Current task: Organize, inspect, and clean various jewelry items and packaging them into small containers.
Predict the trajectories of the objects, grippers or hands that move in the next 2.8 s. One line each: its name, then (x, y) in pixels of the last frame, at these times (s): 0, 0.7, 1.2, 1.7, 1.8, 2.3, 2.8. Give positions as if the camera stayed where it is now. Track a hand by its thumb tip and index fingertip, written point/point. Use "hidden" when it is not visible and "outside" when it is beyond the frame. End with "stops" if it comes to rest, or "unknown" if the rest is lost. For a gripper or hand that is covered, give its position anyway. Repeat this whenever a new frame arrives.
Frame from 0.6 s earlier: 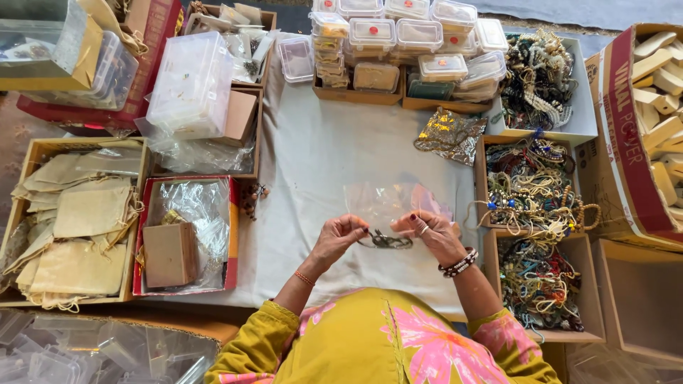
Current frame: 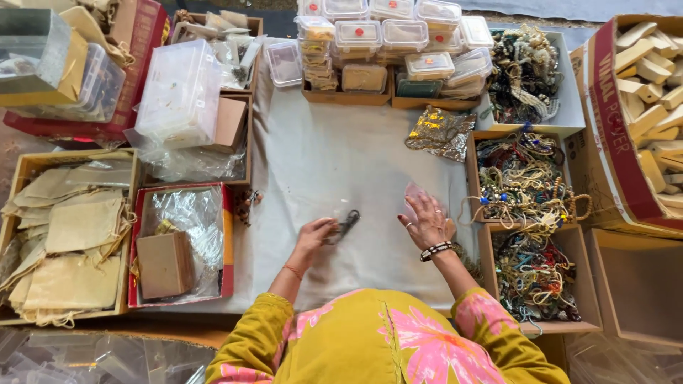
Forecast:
clear plastic bag with dark necklace: (334, 218) (357, 211) (385, 213) (385, 213) (382, 215) (362, 214) (371, 219)
pale pink cloth: (420, 201) (463, 226) (459, 220) stops
left hand: (330, 225)/(336, 221) (335, 215)/(340, 207) (330, 204)/(342, 201) (362, 233)/(367, 226) (361, 237)/(366, 231) (346, 226)/(350, 220) (358, 224)/(363, 221)
right hand: (400, 218)/(405, 198) (422, 220)/(435, 195) (401, 223)/(393, 216) (409, 210)/(399, 211) (407, 212)/(398, 214) (396, 225)/(392, 219) (389, 224)/(392, 213)

